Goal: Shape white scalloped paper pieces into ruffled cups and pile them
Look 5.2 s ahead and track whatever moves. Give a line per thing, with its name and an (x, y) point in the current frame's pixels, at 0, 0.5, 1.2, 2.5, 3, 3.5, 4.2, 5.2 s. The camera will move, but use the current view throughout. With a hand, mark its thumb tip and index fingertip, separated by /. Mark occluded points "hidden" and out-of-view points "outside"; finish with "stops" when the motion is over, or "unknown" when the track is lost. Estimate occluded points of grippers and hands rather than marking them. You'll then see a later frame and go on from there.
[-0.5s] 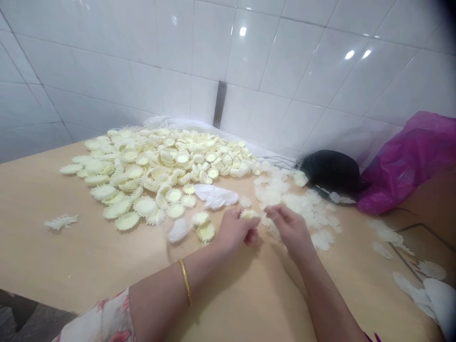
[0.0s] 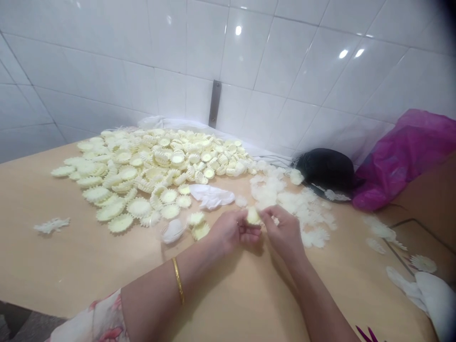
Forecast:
pale yellow stack of scalloped paper cups: (253, 217) (248, 216) (248, 215) (245, 217) (244, 214) (245, 218) (253, 222) (269, 223)
left hand: (251, 213)/(256, 217) (248, 214)/(247, 216) (255, 219)/(246, 220) (244, 217)/(241, 216) (250, 218)/(249, 220) (259, 224)/(257, 228) (270, 234)/(267, 231) (271, 226)/(260, 229)
right hand: (261, 211)/(261, 223) (250, 222)/(252, 212) (257, 225)/(248, 214) (255, 226)/(257, 235) (274, 212)/(271, 210) (254, 214)/(254, 223) (256, 212)/(263, 224) (268, 205)/(269, 224)

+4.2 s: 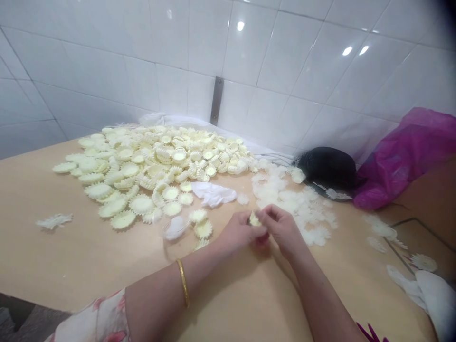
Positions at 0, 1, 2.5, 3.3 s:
pale yellow stack of scalloped paper cups: (254, 219) (271, 220) (248, 212) (254, 215)
left hand: (272, 231)/(268, 229) (273, 224)/(262, 226) (253, 216)/(246, 209) (265, 221)/(254, 220)
right hand: (257, 210)/(264, 221) (270, 203)/(271, 222) (265, 204)/(260, 209) (265, 207)/(273, 224)

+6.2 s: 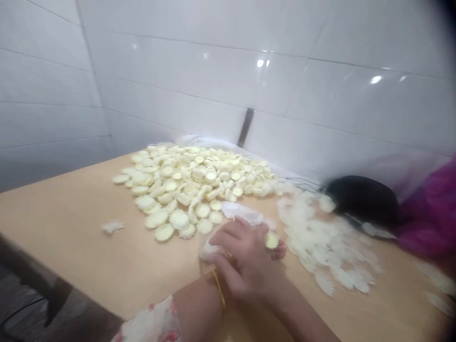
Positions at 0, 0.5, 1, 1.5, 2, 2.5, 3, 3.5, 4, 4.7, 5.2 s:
pale yellow stack of scalloped paper cups: hidden hidden (284, 239) (298, 244) (297, 245) (294, 239) (298, 240) (294, 242) (293, 244) (294, 238) (299, 239)
right hand: (221, 249)/(217, 252) (274, 253)/(260, 234) (295, 238)/(291, 243) (306, 235)/(304, 252) (306, 235)/(303, 244) (300, 242)/(295, 232) (301, 240)/(299, 233) (303, 241)/(298, 242) (299, 241)/(295, 240) (302, 242)/(300, 243) (307, 244)/(297, 241)

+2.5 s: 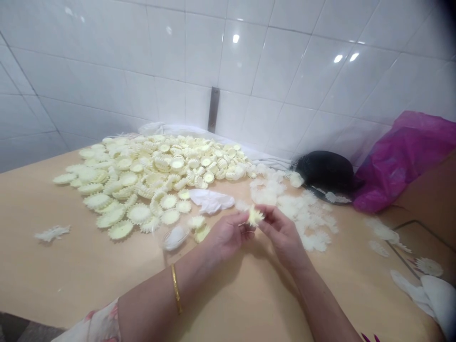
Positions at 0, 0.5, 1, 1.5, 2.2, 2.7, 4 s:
left hand: (252, 213)/(252, 213) (259, 224)/(264, 220) (253, 214)/(252, 218) (253, 217)/(256, 221) (258, 220)/(255, 215) (249, 212)/(248, 214) (254, 218)/(257, 219)
right hand: (258, 219)/(256, 210) (260, 217)/(260, 211) (261, 218)/(258, 219) (260, 218)/(257, 218) (262, 218)/(261, 220) (267, 219)/(259, 218) (264, 213)/(263, 224)

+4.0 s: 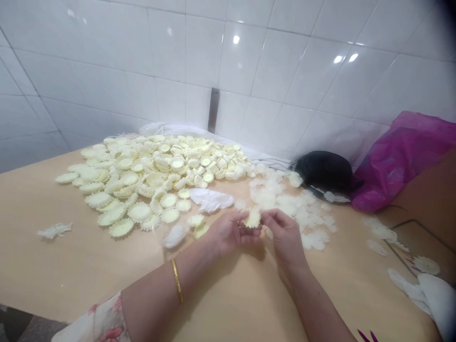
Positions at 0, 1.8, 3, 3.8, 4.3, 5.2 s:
pale yellow stack of scalloped paper cups: (253, 219) hidden (252, 220) (240, 236) (240, 234) (247, 221)
right hand: (262, 212)/(261, 223) (246, 240)/(248, 249) (259, 216)/(256, 222) (246, 236)/(244, 249) (247, 237)/(245, 252) (250, 226)/(247, 213)

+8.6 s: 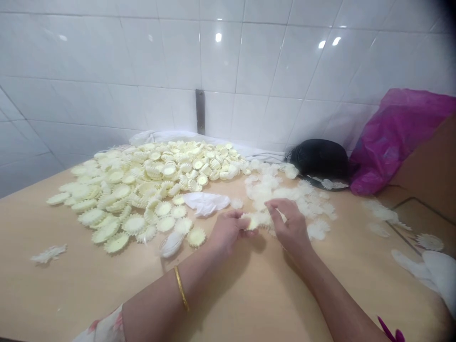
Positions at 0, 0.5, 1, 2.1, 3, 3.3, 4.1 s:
pale yellow stack of scalloped paper cups: (250, 222) (252, 230) (255, 222) (257, 231) (261, 232) (254, 228) (249, 238)
left hand: (253, 221)/(251, 218) (260, 214)/(247, 223) (256, 222)/(255, 216) (263, 226)/(261, 223) (269, 222)/(258, 230) (261, 222)/(254, 227) (259, 212)/(255, 228)
right hand: (271, 207)/(265, 208) (255, 221)/(255, 223) (267, 209)/(266, 213) (263, 212)/(266, 223) (259, 212)/(265, 227) (278, 205)/(286, 210) (252, 228)/(252, 224)

